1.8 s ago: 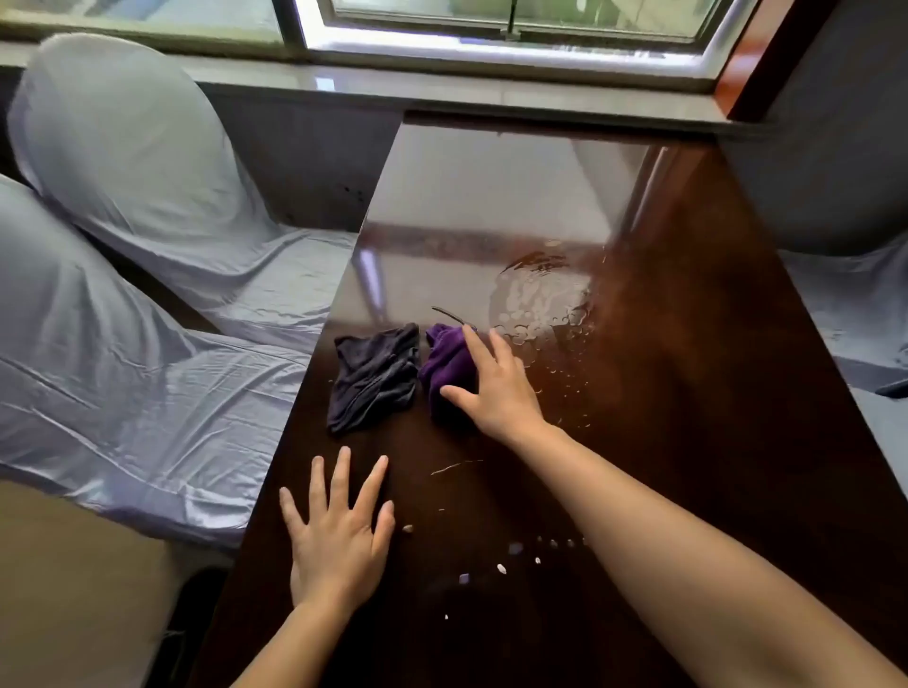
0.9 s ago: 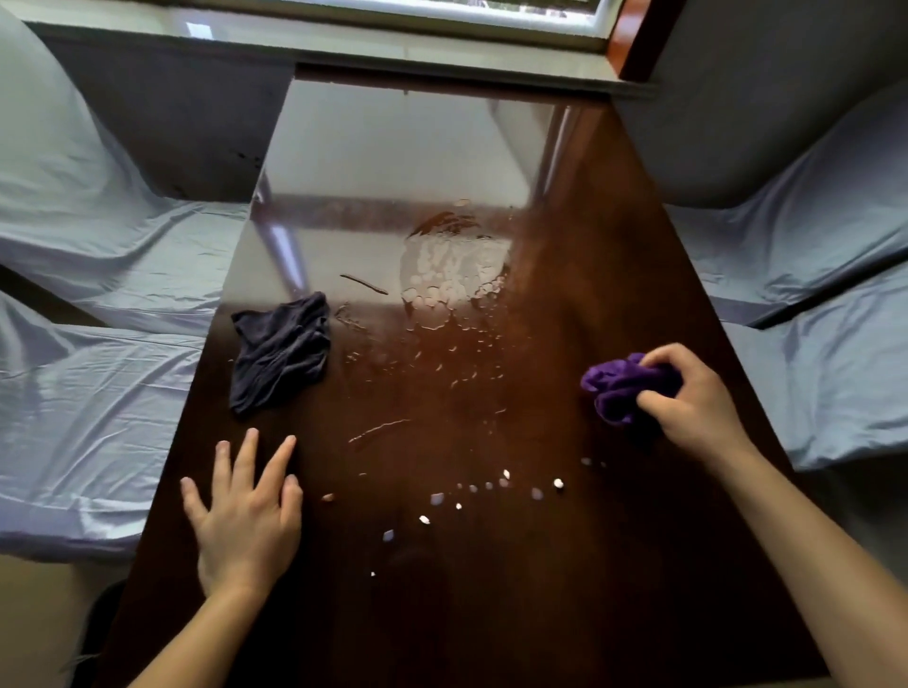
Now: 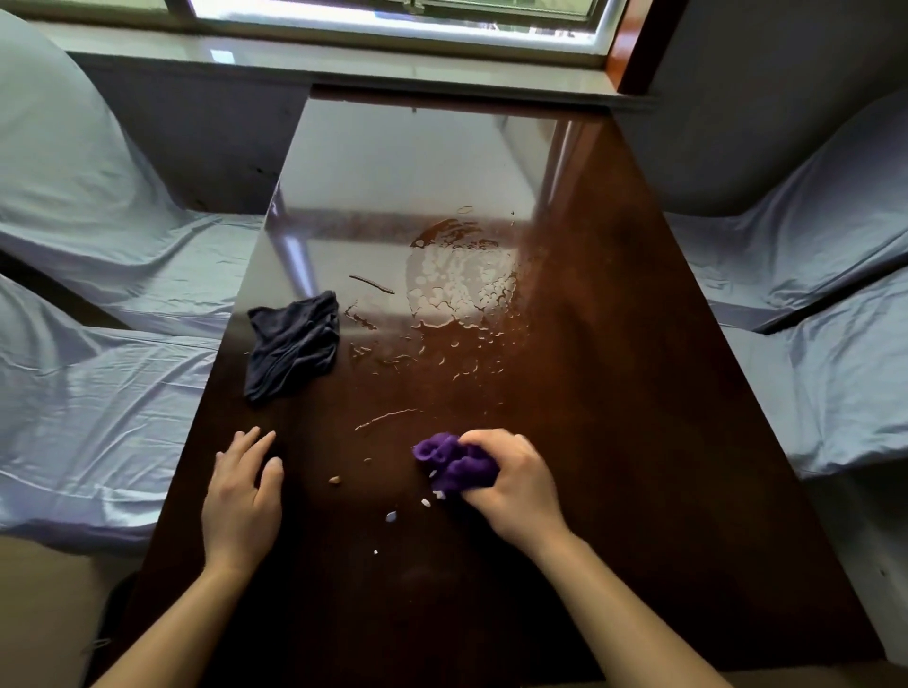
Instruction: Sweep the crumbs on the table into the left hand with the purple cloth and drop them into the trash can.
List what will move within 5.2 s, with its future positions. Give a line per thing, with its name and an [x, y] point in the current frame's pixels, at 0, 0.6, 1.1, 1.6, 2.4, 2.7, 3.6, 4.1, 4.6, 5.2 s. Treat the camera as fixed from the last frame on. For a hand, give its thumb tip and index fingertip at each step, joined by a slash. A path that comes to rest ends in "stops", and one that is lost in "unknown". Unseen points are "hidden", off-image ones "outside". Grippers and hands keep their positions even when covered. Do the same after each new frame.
purple cloth: [455, 464] [435, 438] [403, 379] [399, 441] [354, 481] [376, 433] [445, 536] [357, 531] [302, 538] [329, 546]
small white crumbs: [428, 499] [418, 500] [418, 500] [418, 500] [310, 525] [255, 559] stops
left hand: [274, 462]/[274, 438] [261, 482]/[267, 457] [266, 492]/[272, 470] [265, 493]/[276, 475] [250, 493]/[266, 470] [250, 494]/[266, 471] [168, 530]/[189, 496] [115, 534]/[141, 507] [79, 544]/[123, 512] [93, 543]/[132, 512]
right hand: [461, 491]/[457, 446] [442, 463]/[431, 422] [416, 397]/[393, 366] [442, 448]/[396, 430] [358, 507]/[358, 460] [394, 459]/[370, 425] [442, 576]/[453, 526] [368, 553]/[369, 507] [301, 579]/[304, 526] [328, 585]/[333, 530]

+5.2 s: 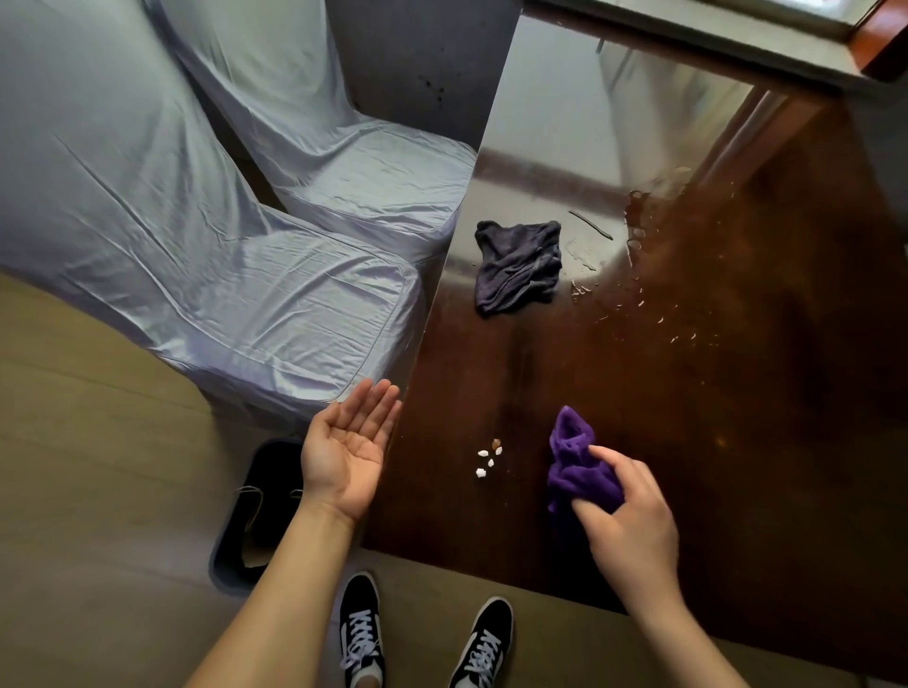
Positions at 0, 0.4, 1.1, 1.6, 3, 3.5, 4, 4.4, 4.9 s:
purple cloth: [580, 465] [445, 429] [436, 421] [507, 461] [440, 442] [368, 447] [382, 439] [452, 450] [446, 570]
small white crumbs: [488, 458] [464, 461] [422, 465] [416, 461] [371, 450] [365, 451] [358, 453] [365, 453] [357, 482]
left hand: [349, 402]/[378, 385] [350, 404]/[378, 385] [347, 404]/[375, 386] [349, 408]/[378, 390] [351, 415]/[376, 396] [352, 414]/[380, 397] [349, 415]/[377, 395] [347, 415]/[375, 396] [337, 440]/[366, 420]
right hand: [569, 499]/[581, 452] [443, 462]/[450, 415] [462, 452]/[433, 409] [512, 495]/[512, 442] [441, 476]/[444, 427] [379, 463]/[379, 423] [390, 464]/[383, 422] [468, 464]/[450, 424] [420, 604]/[449, 536]

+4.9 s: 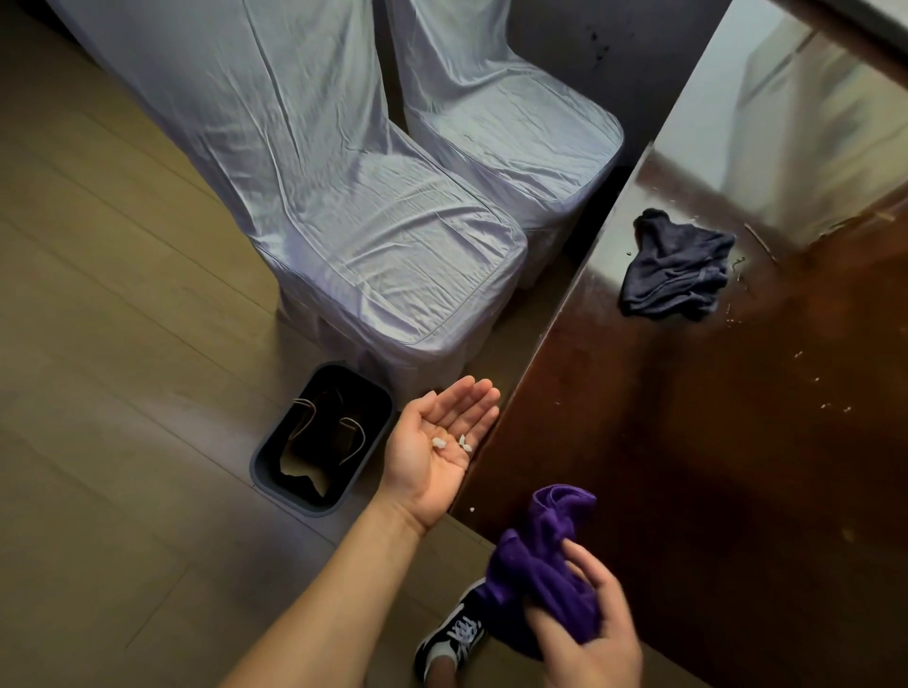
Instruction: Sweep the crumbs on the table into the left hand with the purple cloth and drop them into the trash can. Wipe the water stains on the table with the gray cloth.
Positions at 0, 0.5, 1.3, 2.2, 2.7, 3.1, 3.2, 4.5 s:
purple cloth: [541, 572] [472, 489] [548, 424] [492, 391] [421, 400] [429, 399] [427, 399] [590, 408]
small white crumbs: [454, 444] [447, 448] [442, 436] [291, 440] hidden hidden hidden hidden
left hand: [444, 395]/[479, 384] [441, 399]/[477, 387] [433, 389]/[466, 375] [271, 408]/[301, 390] [277, 407]/[301, 399] [291, 403]/[297, 390] [295, 409]/[298, 388] [389, 313]/[417, 301]
right hand: [503, 595]/[553, 539] [454, 501]/[484, 462] [537, 447]/[557, 405] [470, 411]/[483, 378] [402, 400]/[404, 371] [411, 403]/[408, 371] [411, 401]/[409, 369] [621, 437]/[630, 387]

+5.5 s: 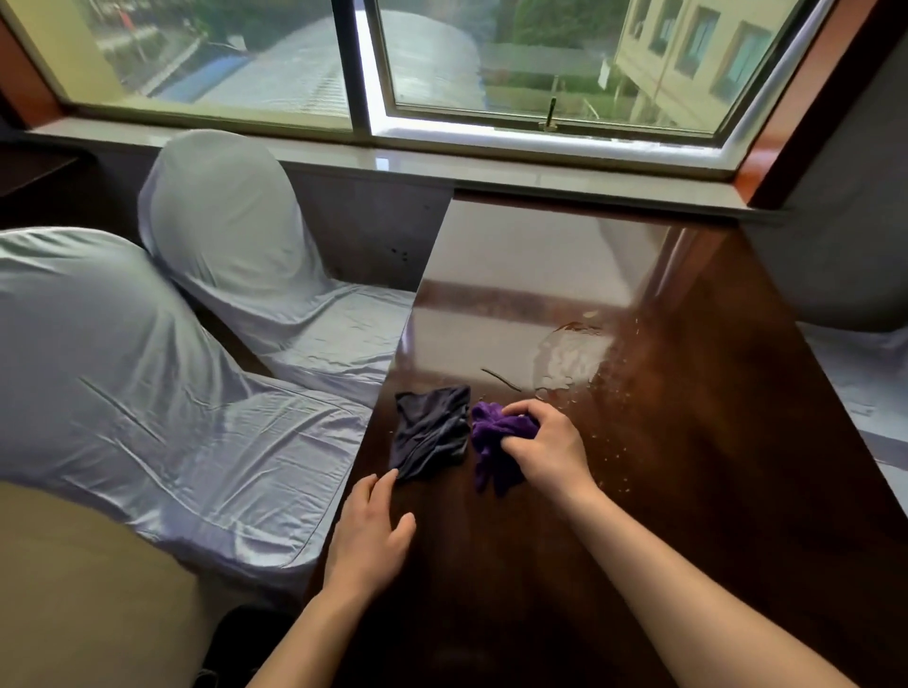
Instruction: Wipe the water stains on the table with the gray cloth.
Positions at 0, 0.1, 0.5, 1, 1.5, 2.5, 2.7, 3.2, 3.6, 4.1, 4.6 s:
purple cloth: [498, 440] [488, 414] [470, 367] [474, 354] [511, 371] stops
gray cloth: [430, 430] [430, 430] [443, 415] [428, 428] [562, 493] [569, 497] [606, 508] [545, 479] [598, 402] [528, 349] [584, 476]
left hand: [409, 514]/[391, 470] [417, 494]/[396, 452] [441, 428]/[401, 404] [426, 450]/[423, 436] [509, 480]/[515, 452] [487, 477]/[484, 444] [486, 477]/[485, 445] [482, 477]/[482, 446] [481, 473]/[475, 434] [478, 478]/[474, 437] [476, 482]/[464, 457]
right hand: [501, 443]/[499, 418] [488, 415]/[486, 392] [489, 394]/[477, 371] [453, 415]/[461, 389] [592, 497]/[596, 470] [545, 525]/[554, 482] [594, 520]/[602, 480] [522, 501]/[517, 464] [573, 396]/[586, 375] [506, 357]/[499, 340] [569, 492]/[552, 482]

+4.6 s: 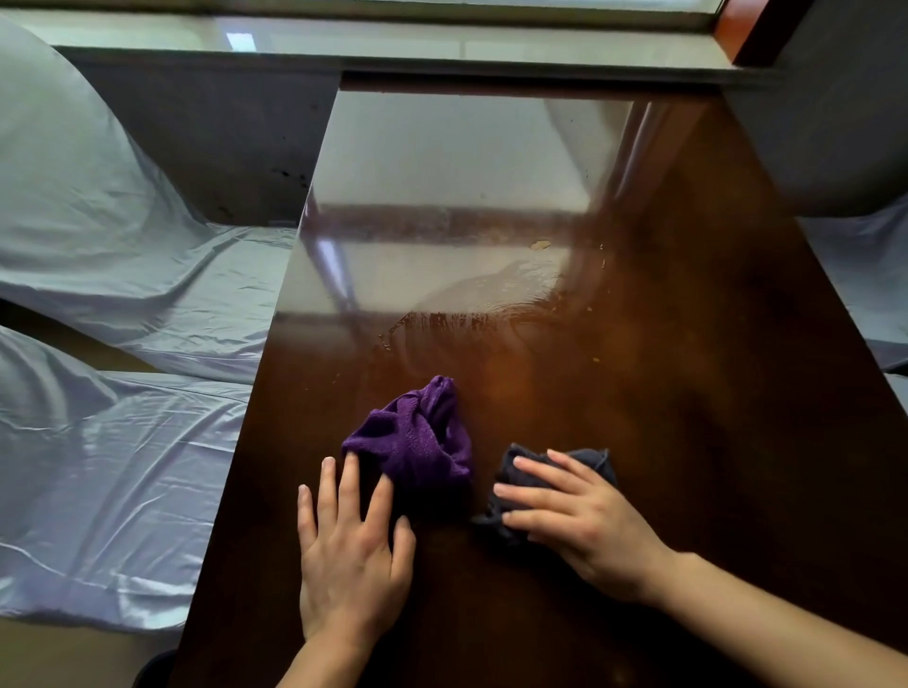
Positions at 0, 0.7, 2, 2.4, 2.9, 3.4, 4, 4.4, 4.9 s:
purple cloth: [416, 437] [430, 434] [358, 441] stops
gray cloth: [548, 491] [534, 560] [543, 548] [572, 449] [630, 350] [506, 322] [558, 291] [548, 320] [574, 371]
left hand: [400, 524]/[383, 484] [459, 489]/[454, 429] [415, 570]/[405, 520] [413, 563]/[403, 511] [420, 566]/[408, 509] [418, 563]/[408, 507] [421, 568]/[414, 508] [422, 561]/[415, 502] [420, 557]/[417, 515]
right hand: [529, 524]/[504, 511] [512, 600]/[491, 549] [513, 586]/[503, 531] [522, 456]/[528, 416] [579, 327]/[593, 306] [466, 326]/[466, 301] [525, 280]/[532, 258] [521, 333]/[521, 305] [613, 300]/[615, 277]

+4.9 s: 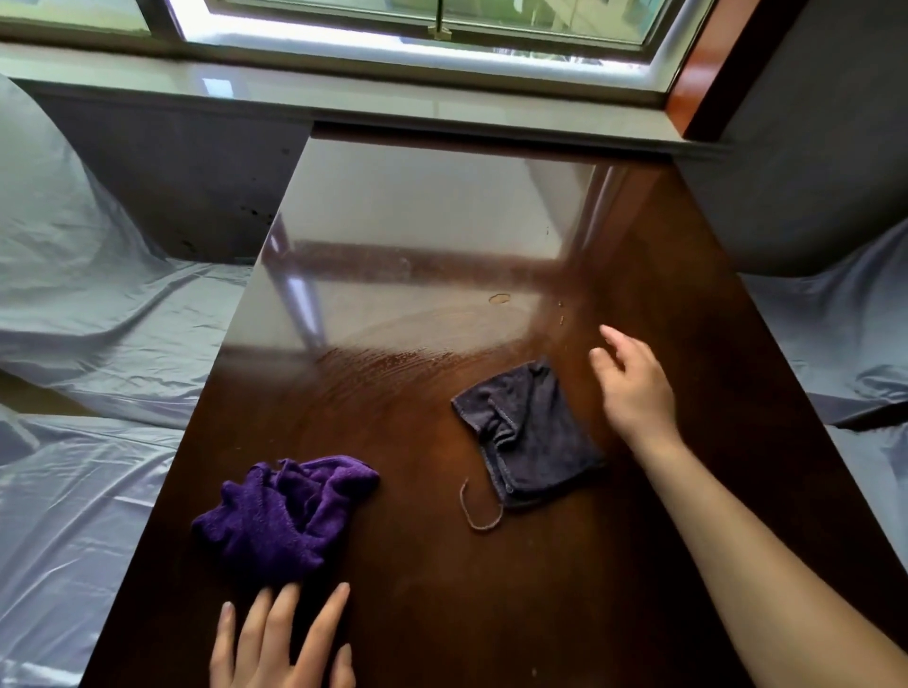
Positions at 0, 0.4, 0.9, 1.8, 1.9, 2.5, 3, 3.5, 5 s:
gray cloth: [528, 433] [623, 403] [580, 307] [353, 365] [374, 361] [405, 301] [507, 283] [344, 376] [642, 383]
left hand: [347, 653]/[350, 599] [452, 541]/[457, 493] [453, 521]/[451, 469] [426, 506]/[412, 480] [422, 503]/[412, 478] [429, 511]/[423, 483] [428, 510]/[424, 485] [429, 511]/[419, 477] [448, 513]/[434, 471]
right hand: [566, 361]/[569, 337] [570, 392]/[583, 352] [517, 291]/[539, 265] [319, 410]/[307, 371] [343, 392]/[329, 350] [357, 338]/[350, 307] [452, 283]/[489, 261] [330, 416]/[312, 397] [599, 415]/[596, 396]

